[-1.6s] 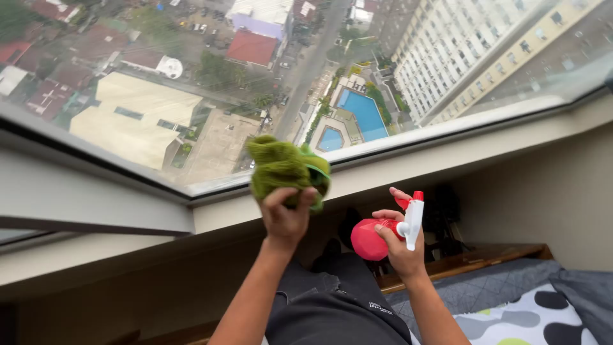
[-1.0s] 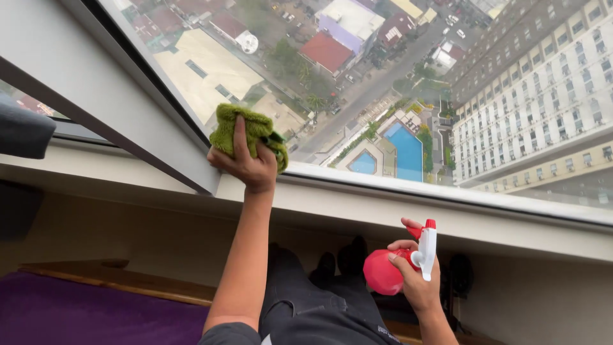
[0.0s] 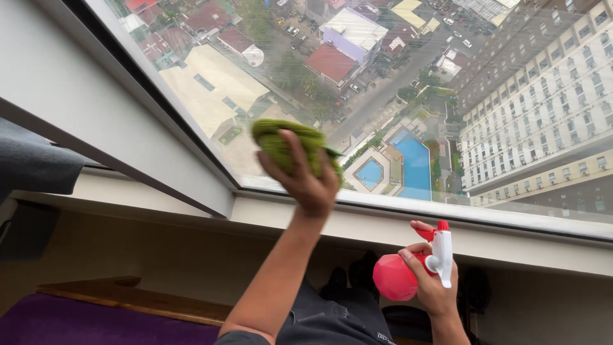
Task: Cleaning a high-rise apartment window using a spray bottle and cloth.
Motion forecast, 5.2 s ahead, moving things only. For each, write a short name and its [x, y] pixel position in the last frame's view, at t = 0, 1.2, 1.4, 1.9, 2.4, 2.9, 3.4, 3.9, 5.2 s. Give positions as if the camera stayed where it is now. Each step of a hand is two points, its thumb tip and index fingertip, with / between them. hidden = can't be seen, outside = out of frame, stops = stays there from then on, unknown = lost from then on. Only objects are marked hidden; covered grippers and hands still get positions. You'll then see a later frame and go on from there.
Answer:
green microfiber cloth: [292, 151] [380, 147] [297, 146] [355, 167] [298, 152] [309, 153] [378, 142] [261, 119] [271, 279]
red and white spray bottle: [410, 271] [382, 289] [383, 296] [421, 288] [361, 277] [377, 280] [388, 285] [361, 275] [264, 212]
left hand: [320, 150]/[289, 135] [368, 157]/[393, 151] [308, 156]/[311, 147] [347, 176]/[366, 174] [310, 167]/[319, 160] [315, 158]/[323, 154] [363, 147]/[376, 139] [279, 135]/[256, 107] [271, 268]/[261, 245]
right hand: [405, 251]/[419, 224] [383, 265]/[396, 239] [381, 268]/[394, 238] [427, 261]/[447, 238] [367, 254]/[382, 224] [382, 257]/[393, 229] [394, 257]/[406, 230] [363, 247]/[372, 221] [258, 207]/[279, 180]

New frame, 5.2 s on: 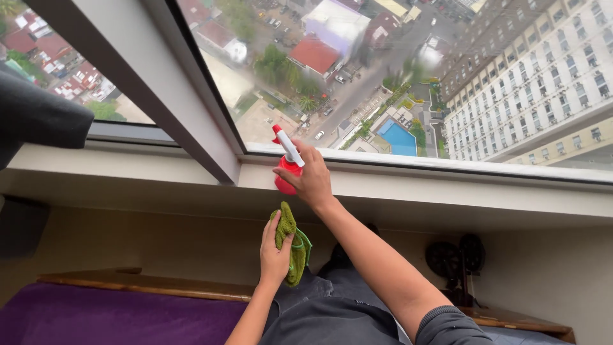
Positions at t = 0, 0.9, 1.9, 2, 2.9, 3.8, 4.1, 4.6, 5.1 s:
green microfiber cloth: [292, 244] [439, 240] [476, 218] [467, 215] [472, 235] [467, 240] [444, 274] [503, 259] [465, 209]
red and white spray bottle: [288, 168] [328, 173] stops
left hand: [291, 234]/[279, 212] [425, 215]/[429, 207] [445, 240]/[442, 215] [442, 229]/[437, 215] [454, 203]/[462, 201] [419, 227]/[447, 256] [439, 241]/[426, 217] [451, 238]/[462, 250] [404, 195]/[412, 190]
right hand: [276, 169]/[295, 140] [469, 241]/[462, 233] [515, 216]/[494, 201] [505, 214]/[482, 210] [515, 241]/[499, 214] [535, 203]/[517, 195] [503, 230]/[486, 224] [581, 245]/[556, 234] [530, 233]/[523, 217]

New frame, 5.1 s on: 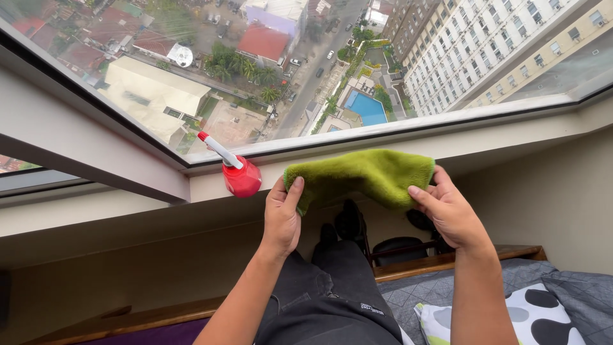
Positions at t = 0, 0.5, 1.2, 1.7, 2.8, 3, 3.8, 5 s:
green microfiber cloth: [360, 177] [360, 183] [342, 180] [336, 248] [355, 195] [327, 228] [343, 209] [433, 32]
left hand: [297, 179]/[306, 172] [281, 187]/[275, 178] [281, 177]/[286, 164] [299, 231]/[306, 231] [298, 167]/[309, 162] [337, 195]/[342, 194] [337, 222]/[313, 184] [245, 156]/[176, 141]
right hand: [421, 185]/[417, 170] [438, 175]/[446, 145] [428, 147]/[416, 141] [369, 222]/[362, 220] [405, 193]/[400, 167] [367, 241]/[341, 199] [355, 221]/[361, 187] [398, 76]/[445, 57]

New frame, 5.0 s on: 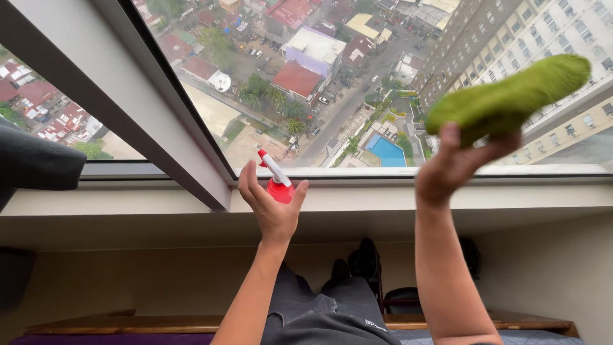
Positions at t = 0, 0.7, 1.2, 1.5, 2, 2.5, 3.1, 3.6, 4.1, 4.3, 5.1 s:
green microfiber cloth: [506, 98] [536, 42] outside outside outside [577, 59] outside outside outside outside outside
red and white spray bottle: [278, 184] [305, 193] [351, 213] [372, 222] [353, 228] [356, 227] [384, 229] [376, 225] [378, 229] [412, 217] [433, 217]
left hand: [304, 183]/[251, 162] [319, 187]/[285, 168] [361, 204]/[334, 182] [383, 215]/[357, 192] [364, 221]/[342, 198] [372, 223]/[358, 193] [398, 234]/[390, 202] [391, 229]/[382, 199] [391, 241]/[387, 210] [427, 225]/[421, 195] [448, 222]/[444, 193]
right hand: [468, 131]/[514, 119] [476, 69]/[532, 35] outside outside outside [522, 77]/[592, 68] outside outside outside outside outside

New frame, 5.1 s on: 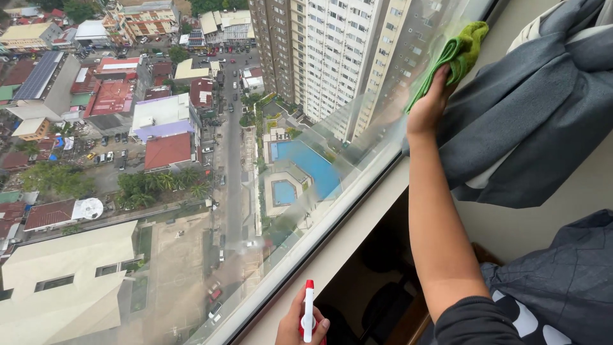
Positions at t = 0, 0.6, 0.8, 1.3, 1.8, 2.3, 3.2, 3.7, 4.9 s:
green microfiber cloth: [452, 61] [408, 114] [462, 60] [480, 35] [448, 62] [404, 120] [465, 55] [479, 58] [401, 121]
red and white spray bottle: [310, 320] [304, 314] [305, 317] [303, 317] [301, 315] [298, 314] [301, 310] [295, 330] outside
left hand: [323, 320]/[305, 285] [319, 319]/[301, 286] [319, 321]/[302, 288] [319, 319]/[300, 287] [317, 314]/[297, 281] [313, 312]/[293, 285] [321, 314]/[302, 285] [315, 334]/[297, 300] outside/[268, 327]
right hand: [445, 79]/[443, 65] [387, 137]/[423, 100] [454, 72]/[449, 59] [470, 45]/[478, 30] [444, 69]/[442, 57] [384, 132]/[385, 122] [457, 62]/[462, 55] [477, 55]/[484, 45] [389, 134]/[413, 96]

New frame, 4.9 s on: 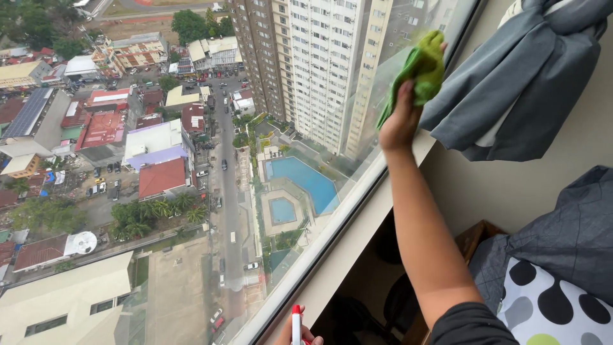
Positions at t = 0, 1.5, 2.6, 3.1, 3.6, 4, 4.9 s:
green microfiber cloth: [417, 75] [460, 35] [338, 145] [432, 55] [410, 86] [197, 337] [335, 195]
red and white spray bottle: [297, 330] [316, 315] [305, 340] [308, 333] [311, 325] outside outside
left hand: [319, 330]/[300, 302] [327, 321]/[319, 298] [325, 344]/[309, 313] unknown
right hand: [408, 85]/[424, 53] [458, 35]/[448, 21] [320, 157]/[347, 122] [427, 59]/[434, 44] [412, 96]/[430, 61] outside/[230, 306] [329, 206]/[350, 177]

